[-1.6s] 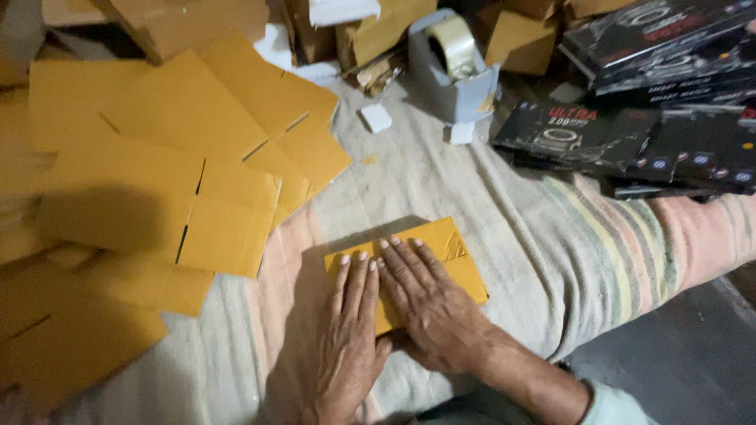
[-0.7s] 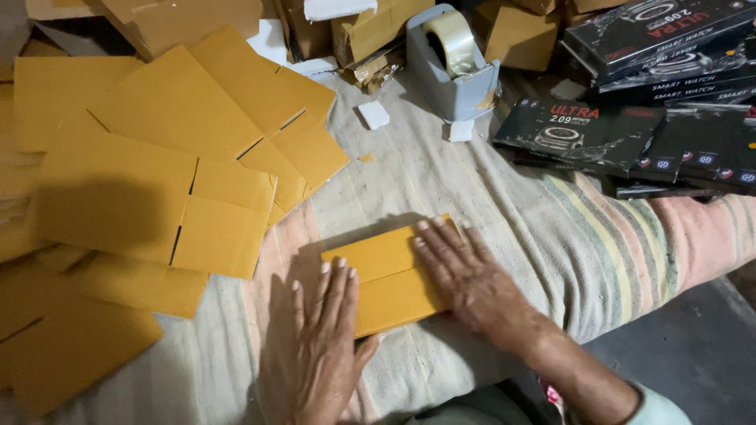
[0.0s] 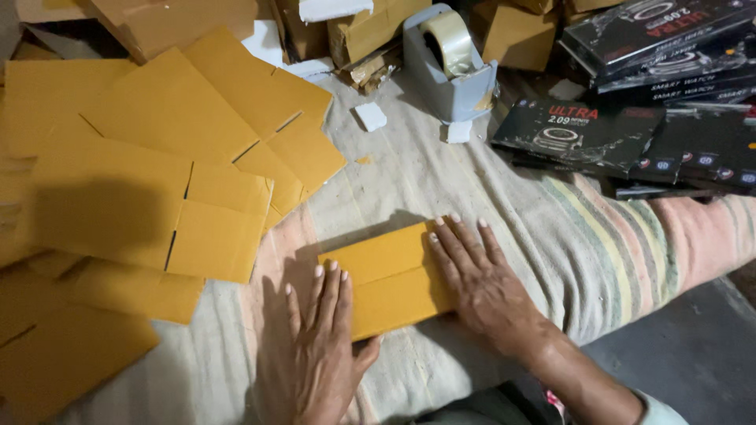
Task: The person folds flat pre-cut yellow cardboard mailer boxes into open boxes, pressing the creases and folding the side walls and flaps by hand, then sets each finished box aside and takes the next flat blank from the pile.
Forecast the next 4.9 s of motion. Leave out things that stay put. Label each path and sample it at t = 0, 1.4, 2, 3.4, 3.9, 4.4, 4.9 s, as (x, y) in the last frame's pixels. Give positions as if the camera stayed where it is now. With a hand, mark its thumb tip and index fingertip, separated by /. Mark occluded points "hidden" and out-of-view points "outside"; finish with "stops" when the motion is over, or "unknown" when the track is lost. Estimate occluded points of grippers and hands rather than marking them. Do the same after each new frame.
left hand: (379, 336)/(344, 268) (366, 240)/(359, 246) (361, 272)/(345, 239) (378, 325)/(337, 276) (357, 290)/(332, 256) (343, 258)/(323, 238) (328, 253)/(311, 245)
right hand: (450, 283)/(433, 227) (390, 249)/(395, 239) (405, 260)/(423, 209) (424, 299)/(437, 233) (421, 271)/(435, 214) (405, 235)/(425, 191) (416, 222)/(428, 185)

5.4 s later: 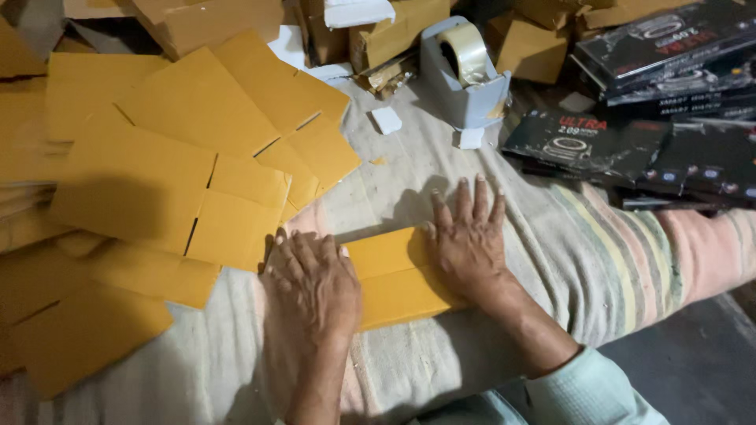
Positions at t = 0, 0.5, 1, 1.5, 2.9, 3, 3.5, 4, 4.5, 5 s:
yellow cardboard mailer box: (399, 276) (399, 276) (400, 276) (401, 275) (402, 275) (405, 274) (408, 270) (413, 267) (419, 270) (409, 285)
left hand: (342, 253)/(326, 238) (338, 252)/(316, 232) (342, 248)/(322, 227) (345, 255)/(320, 231) (409, 322)/(378, 254) (394, 341)/(375, 264) (351, 288)/(351, 268) (331, 293)/(329, 261) (349, 293)/(340, 260) (327, 298)/(311, 266)
right hand: (424, 225)/(437, 189) (434, 223)/(446, 186) (433, 220)/(447, 183) (440, 223)/(458, 183) (388, 314)/(388, 241) (407, 335)/(386, 254) (461, 263)/(455, 227) (344, 289)/(346, 242) (465, 245)/(491, 209) (464, 273)/(464, 244)

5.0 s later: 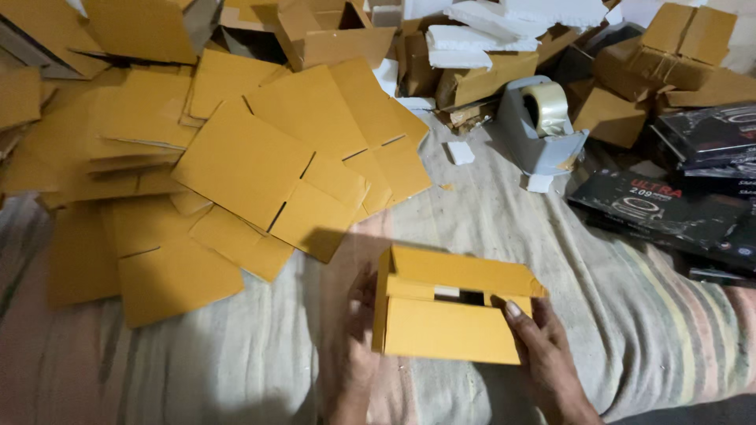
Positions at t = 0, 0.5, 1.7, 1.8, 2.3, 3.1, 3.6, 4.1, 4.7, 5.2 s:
yellow cardboard mailer box: (268, 181) (270, 179) (445, 294) (446, 302) (464, 267) (461, 284) (465, 291) (470, 297) (459, 299) (465, 296)
left hand: (379, 300)/(367, 269) (300, 241)/(280, 236) (289, 307)/(318, 275) (354, 298)/(331, 279) (326, 292)/(336, 269) (387, 268)/(389, 242) (396, 267)/(390, 256) (386, 302)/(404, 264) (368, 262)/(391, 246) (389, 274)/(393, 241)
right hand: (511, 308)/(512, 281) (319, 365)/(298, 321) (557, 307)/(525, 271) (560, 303)/(509, 267) (561, 241)/(539, 214) (547, 247)/(512, 230) (504, 263)/(505, 242) (584, 271)/(511, 250) (517, 283)/(510, 249) (385, 304)/(397, 247)

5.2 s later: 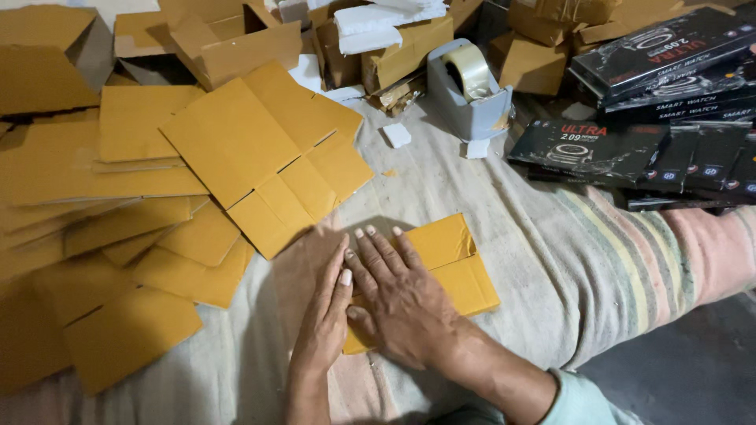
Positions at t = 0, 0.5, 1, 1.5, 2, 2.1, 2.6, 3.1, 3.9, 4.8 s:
left hand: (347, 275)/(347, 240) (407, 266)/(381, 228) (399, 262)/(379, 249) (381, 254)/(371, 260) (417, 267)/(397, 232) (394, 267)/(377, 247) (397, 255)/(385, 255) (397, 244)/(386, 254) (398, 252)/(388, 253) (398, 259)/(390, 254)
right hand: (347, 307)/(349, 246) (420, 260)/(430, 208) (440, 254)/(439, 211) (449, 252)/(438, 219) (452, 251)/(446, 219) (444, 249)/(441, 219) (427, 237)/(435, 229) (422, 237)/(440, 235) (423, 237)/(442, 235) (415, 246)/(423, 239)

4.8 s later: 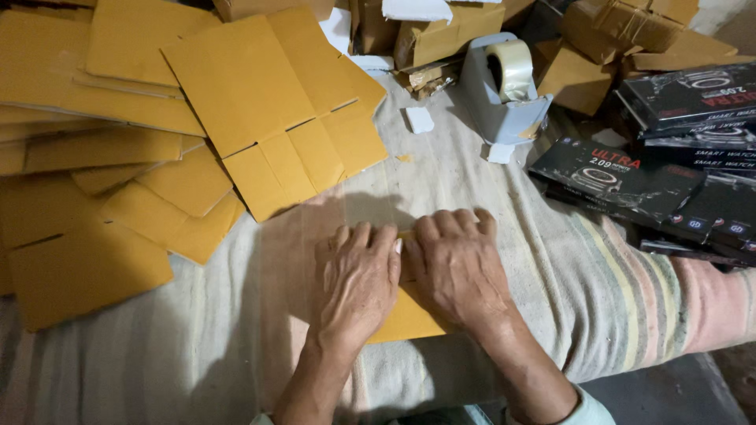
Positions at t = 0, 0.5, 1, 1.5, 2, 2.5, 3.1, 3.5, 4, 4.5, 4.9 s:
yellow cardboard mailer box: (408, 287) (405, 288) (407, 287) (406, 284) (411, 278) (406, 279) (407, 277) (410, 275) stops
left hand: (396, 250)/(388, 243) (397, 242)/(383, 237) (389, 244)/(379, 237) (383, 247)/(382, 223) (421, 305)/(401, 240) (381, 338)/(347, 257) (375, 337)/(347, 253) (376, 310)/(372, 248) (389, 300)/(386, 245) (406, 331)/(385, 264) (382, 312)/(381, 256)
right hand: (417, 240)/(427, 234) (409, 248)/(421, 236) (419, 244)/(430, 225) (434, 244)/(443, 221) (410, 338)/(410, 223) (433, 326)/(453, 220) (445, 315)/(465, 234) (446, 313)/(437, 241) (420, 306)/(414, 247) (409, 323)/(412, 258) (428, 312)/(430, 245)

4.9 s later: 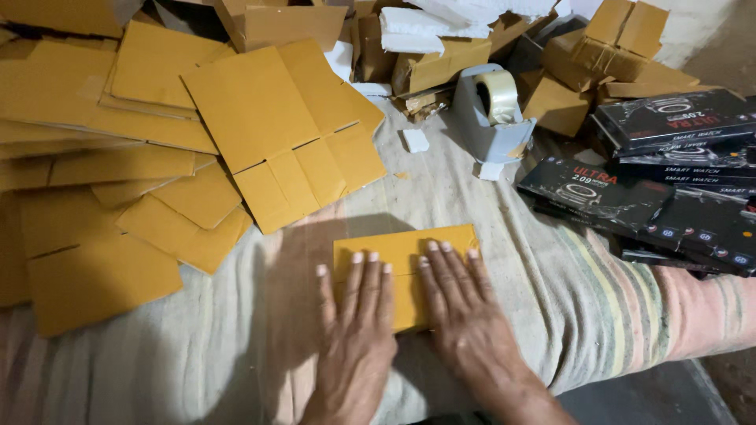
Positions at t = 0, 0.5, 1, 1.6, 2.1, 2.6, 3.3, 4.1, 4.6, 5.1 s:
left hand: (382, 320)/(381, 265) (395, 334)/(347, 261) (389, 263)/(378, 223) (391, 244)/(383, 246) (386, 233)/(357, 238) (399, 302)/(374, 260) (412, 328)/(382, 271) (385, 347)/(360, 270) (366, 280)/(343, 240) (391, 244)/(376, 255)
right hand: (427, 319)/(428, 254) (432, 319)/(459, 242) (394, 262)/(393, 225) (393, 256)/(398, 238) (410, 269)/(442, 216) (411, 290)/(435, 232) (405, 330)/(413, 266) (454, 321)/(458, 253) (446, 282)/(463, 230) (407, 250)/(421, 241)

